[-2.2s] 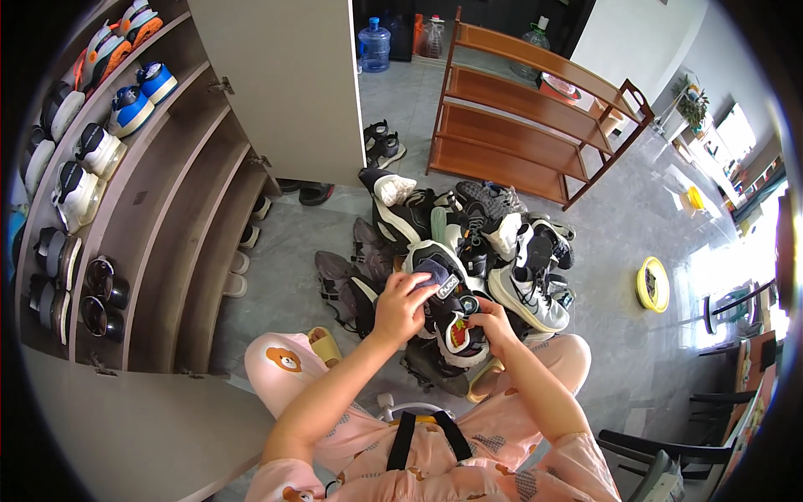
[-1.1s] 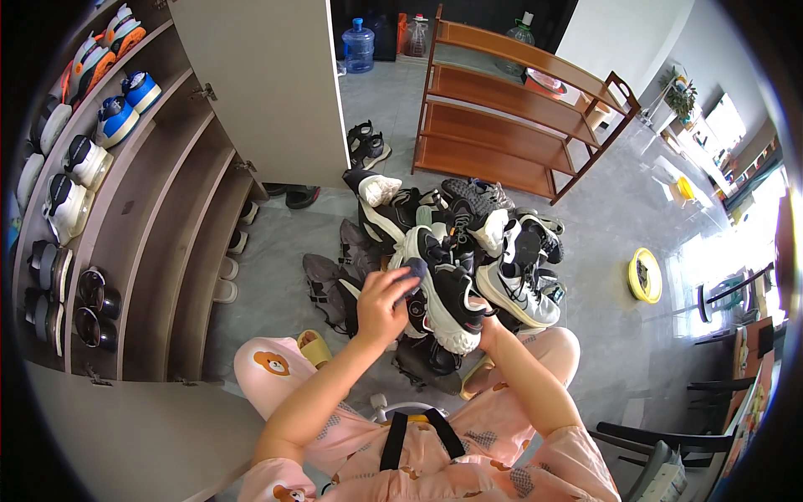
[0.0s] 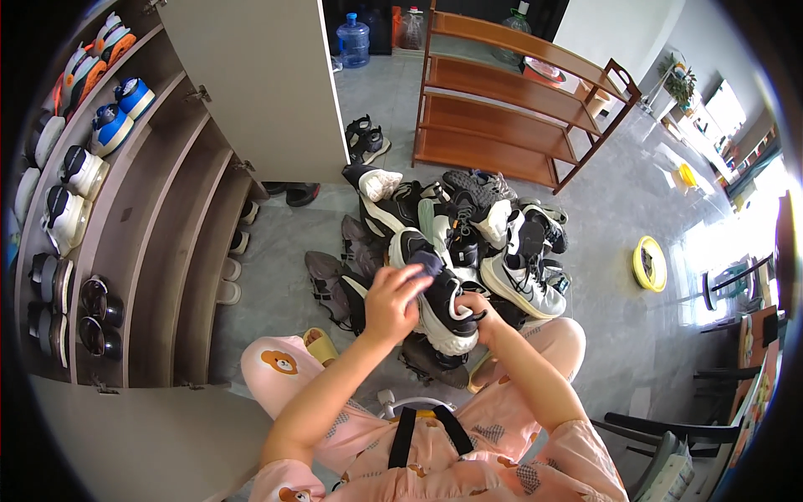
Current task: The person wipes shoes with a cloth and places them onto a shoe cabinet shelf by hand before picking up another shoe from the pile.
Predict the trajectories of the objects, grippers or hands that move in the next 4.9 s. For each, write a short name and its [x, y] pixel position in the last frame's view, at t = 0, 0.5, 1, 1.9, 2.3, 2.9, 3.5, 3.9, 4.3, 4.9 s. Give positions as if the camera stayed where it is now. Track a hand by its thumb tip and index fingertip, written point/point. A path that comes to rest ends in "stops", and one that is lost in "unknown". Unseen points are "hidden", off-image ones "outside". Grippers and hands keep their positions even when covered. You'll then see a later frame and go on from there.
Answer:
dark blue-purple cloth: [424, 264] [437, 283] [430, 285] [420, 318] [443, 327] [430, 276] [389, 251] [378, 252] [383, 252] [428, 292]
black and white chunky sneaker with dial: [438, 296] [428, 289] [448, 282] [444, 259] [453, 239] [438, 271] [433, 303] [425, 303] [431, 299] [489, 284]
left hand: [409, 302]/[429, 286] [424, 311]/[443, 300] [420, 313]/[437, 300] [421, 300]/[418, 279] [440, 312]/[437, 292] [415, 304]/[435, 281] [391, 284]/[407, 261] [375, 277]/[386, 254] [376, 279]/[388, 256] [424, 272]/[414, 262]
right hand: [450, 301]/[439, 298] [452, 302]/[445, 300] [465, 285]/[439, 285] [472, 265]/[453, 255] [457, 269]/[475, 243] [452, 282]/[449, 260] [453, 305]/[441, 283] [458, 310]/[444, 285] [465, 304]/[450, 281] [518, 283]/[501, 280]

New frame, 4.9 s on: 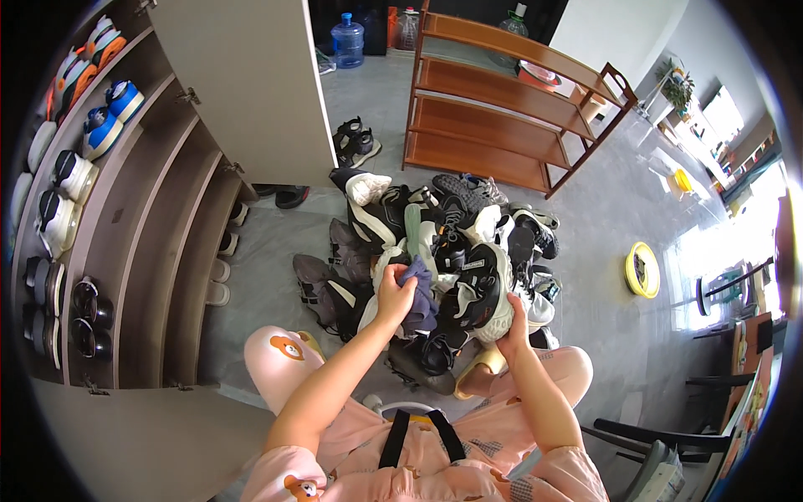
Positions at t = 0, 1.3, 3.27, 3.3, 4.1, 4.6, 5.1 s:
dark blue-purple cloth: [418, 299] hidden hidden hidden [434, 275] stops
black and white chunky sneaker with dial: [479, 292] [453, 278] [120, 221] stops
black and white chunky sneaker with dial: [388, 271] [400, 291] [109, 262] [109, 261] [102, 260] stops
black sneaker with cream sole: [369, 312] [369, 312] [369, 312] [369, 312] [369, 312] [369, 312] [379, 284]
left hand: [413, 278]/[405, 267] [421, 333]/[395, 323] [125, 264]/[122, 287] [125, 265]/[121, 287] [266, 251]/[254, 258] [345, 318]/[337, 319] [357, 319]/[353, 329]
right hand: [509, 293]/[492, 289] [471, 321]/[482, 299] [139, 222]/[150, 210] [136, 224]/[146, 213] [296, 289]/[297, 280] [384, 322]/[382, 314] [372, 330]/[410, 299]

